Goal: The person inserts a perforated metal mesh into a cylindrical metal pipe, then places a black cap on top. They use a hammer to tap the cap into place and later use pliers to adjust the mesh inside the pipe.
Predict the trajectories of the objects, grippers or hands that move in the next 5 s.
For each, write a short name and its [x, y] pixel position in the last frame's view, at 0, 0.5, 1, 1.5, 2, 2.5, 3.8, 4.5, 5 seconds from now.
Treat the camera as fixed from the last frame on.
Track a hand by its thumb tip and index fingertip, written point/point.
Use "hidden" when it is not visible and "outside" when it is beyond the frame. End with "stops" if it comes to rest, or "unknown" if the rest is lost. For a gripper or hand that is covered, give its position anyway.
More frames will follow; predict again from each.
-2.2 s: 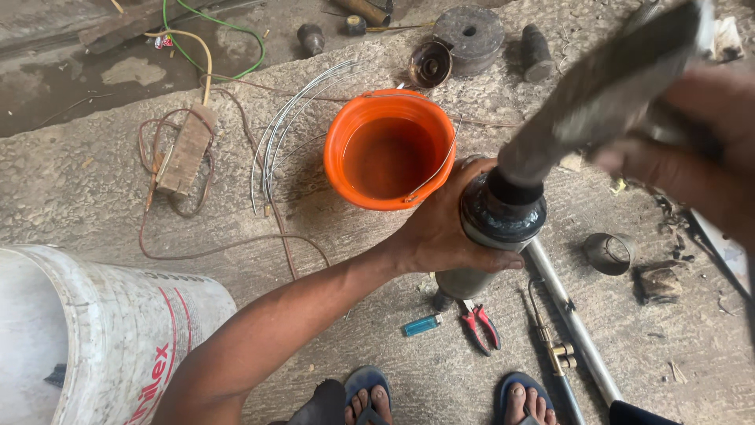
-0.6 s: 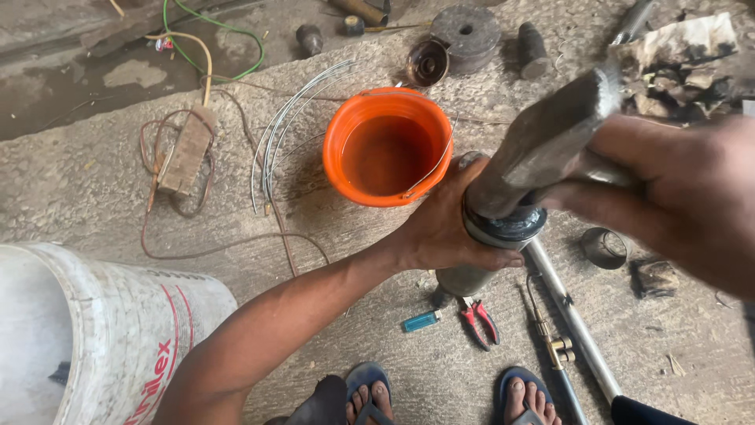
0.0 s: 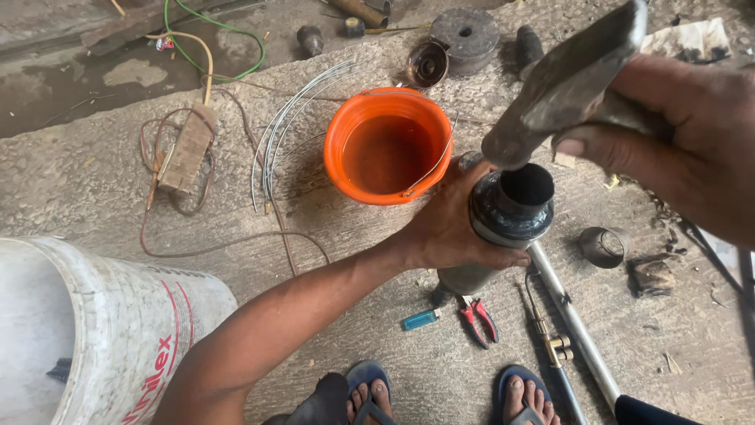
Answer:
cylindrical metal muffler pipe: [480, 256] [479, 252] [454, 228] [465, 233] [466, 229] [458, 210] [400, 279] [381, 301] [366, 323]
black metal end cap: [517, 201] [509, 198] [466, 174] [493, 168] [491, 166] [475, 114] [463, 201] [422, 271] [425, 278]
metal-handled hammer: [572, 92] [616, 97] [602, 111] [593, 71] [577, 86] [647, 131] [528, 210] [476, 275] [465, 272]
left hand: [521, 261]/[514, 170] [494, 260]/[506, 155] [506, 228]/[460, 146] [506, 230]/[485, 141] [508, 224]/[485, 138] [482, 200]/[462, 122] [447, 240]/[446, 210] [410, 314]/[405, 260] [403, 323]/[402, 270]
right hand: [560, 154]/[541, 105] [600, 153]/[591, 106] [587, 169]/[582, 124] [579, 119]/[575, 72] [557, 133]/[554, 89] [618, 173]/[619, 152] [542, 214]/[546, 209] [467, 289]/[480, 285] [459, 284]/[470, 278]

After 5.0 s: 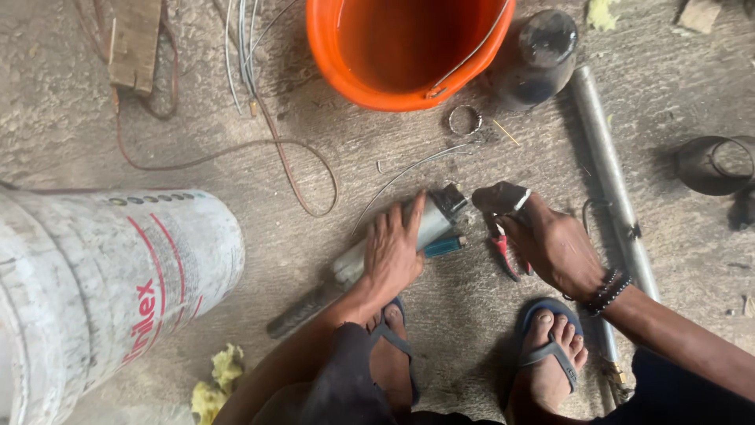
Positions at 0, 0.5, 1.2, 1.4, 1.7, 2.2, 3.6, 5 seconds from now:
black metal end cap: [449, 199] [443, 198] [439, 201] [443, 198] [433, 189] [439, 205] [434, 200] [428, 198]
metal-handled hammer: [505, 203] [485, 202] [467, 202] [483, 194] [481, 196] [467, 207] [479, 197] [455, 203]
left hand: [419, 250]/[421, 190] [416, 254]/[420, 191] [421, 254]/[422, 196] [408, 249]/[417, 196] [421, 246]/[409, 187] [425, 251]/[420, 189] [422, 249]/[406, 187] [403, 250]/[389, 199]
right hand: [494, 219]/[511, 210] [484, 224]/[500, 212] [483, 229]/[488, 205] [482, 213]/[495, 189] [471, 216]/[484, 206] [486, 225]/[489, 209] [473, 217]/[488, 207] [461, 221]/[464, 208]

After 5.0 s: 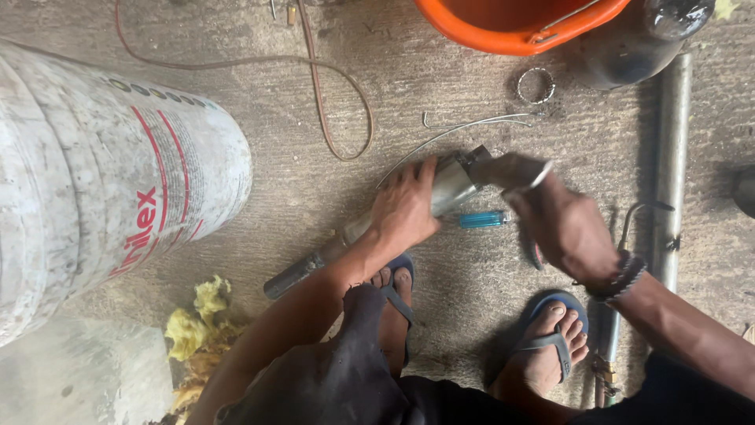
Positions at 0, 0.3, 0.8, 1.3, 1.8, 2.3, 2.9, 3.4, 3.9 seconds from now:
cylindrical metal muffler pipe: [389, 216] [428, 196] [452, 93] [449, 167] [424, 192] [432, 199] [445, 202] [444, 184] [444, 187]
black metal end cap: [474, 165] [486, 148] outside outside [493, 47] [521, 47] [549, 67] [532, 63] [522, 34]
metal-handled hammer: [517, 175] [631, 139] outside hidden hidden hidden hidden hidden hidden
left hand: [432, 217]/[432, 158] [448, 225]/[437, 144] [491, 78]/outside [522, 213]/outside [522, 213]/outside [542, 219]/outside [558, 225]/outside [568, 205]/outside [541, 203]/outside
right hand: [520, 196]/[524, 183] [628, 149]/[626, 177] outside unknown

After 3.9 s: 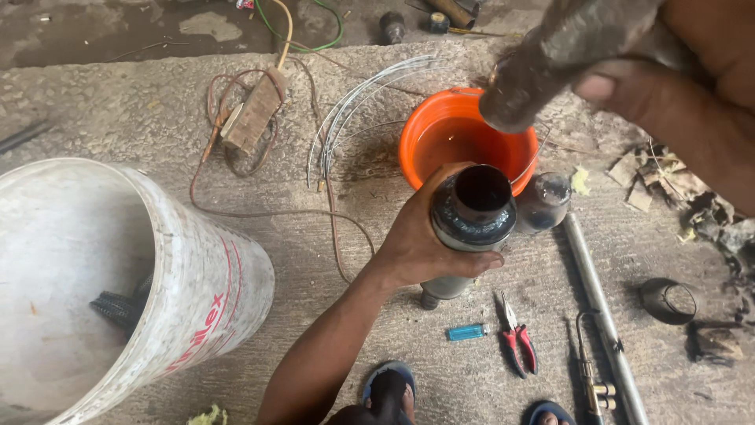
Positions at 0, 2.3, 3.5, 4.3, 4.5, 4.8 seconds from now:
cylindrical metal muffler pipe: [454, 262] [426, 226] [431, 284] [403, 320] [401, 319] [390, 318]
black metal end cap: [477, 203] [419, 152] [492, 222] [465, 292] [466, 288] [462, 284]
metal-handled hammer: [578, 53] [587, 127] [635, 254] [509, 298] [519, 297] [509, 291]
left hand: [496, 263]/[482, 172] [431, 212]/[427, 128] [484, 282]/[476, 215] [449, 340]/[436, 268] [401, 345]/[380, 287] [442, 343]/[433, 274]
right hand: [568, 92]/[557, 65] [572, 179]/[567, 156] [638, 299]/[618, 246] [513, 323]/[523, 313] [522, 319]/[520, 297] [515, 311]/[512, 290]

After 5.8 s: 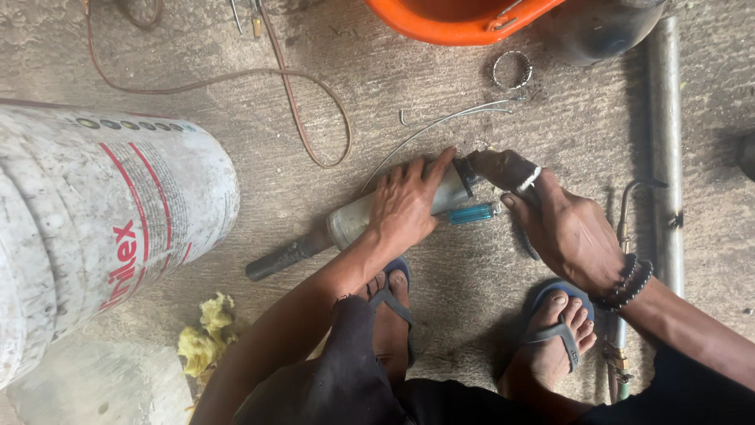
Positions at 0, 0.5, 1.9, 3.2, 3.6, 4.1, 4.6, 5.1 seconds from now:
cylindrical metal muffler pipe: [372, 215] [367, 216] [373, 229] [370, 231] [369, 231] [373, 234] stops
black metal end cap: [468, 171] [468, 170] [460, 173] [457, 176] [460, 171] [465, 179] [468, 179] [460, 188]
metal-handled hammer: [507, 174] [513, 163] [497, 189] [506, 180] [507, 176] [514, 170] [528, 166] [569, 154]
left hand: [439, 223]/[447, 147] [422, 211]/[445, 147] [446, 215]/[443, 153] [447, 218]/[436, 154] [440, 219]/[435, 154] [440, 231]/[439, 162] [444, 227]/[440, 166] [436, 240]/[424, 168]
right hand: [512, 206]/[536, 201] [522, 193]/[533, 180] [518, 217]/[528, 207] [513, 212]/[523, 175] [512, 207]/[529, 194] [515, 203]/[526, 172] [526, 190]/[526, 156] [557, 164]/[561, 153]

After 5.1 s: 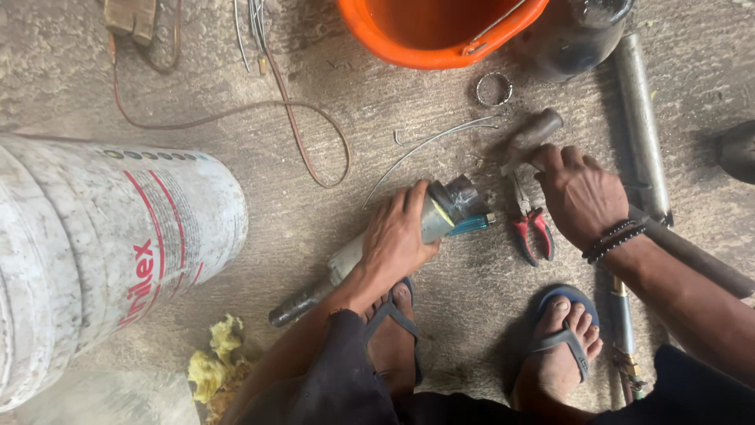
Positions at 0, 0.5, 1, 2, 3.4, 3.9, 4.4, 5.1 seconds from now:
cylindrical metal muffler pipe: [375, 248] [373, 263] [372, 262] [402, 218] [421, 123] [440, 110] [440, 109] [469, 124]
black metal end cap: [457, 197] [461, 230] [464, 224] [537, 113] [537, 113] hidden hidden hidden
metal-handled hammer: [554, 159] [566, 199] stops
red-handled pliers: [530, 221] [530, 221] [530, 221] [530, 221] outside hidden hidden hidden
perforated metal mesh tube: hidden hidden hidden [419, 199] [451, 30] [464, 19] [381, 5] [458, 68]
left hand: [438, 248]/[421, 180] [443, 277]/[445, 205] [437, 272]/[439, 201] [418, 246]/[403, 181] [503, 146]/outside [516, 145]/outside [514, 149]/outside [541, 152]/outside
right hand: [544, 169]/[548, 159] [479, 219]/[480, 218] [478, 217]/[474, 214] [571, 155]/[598, 107] outside unknown

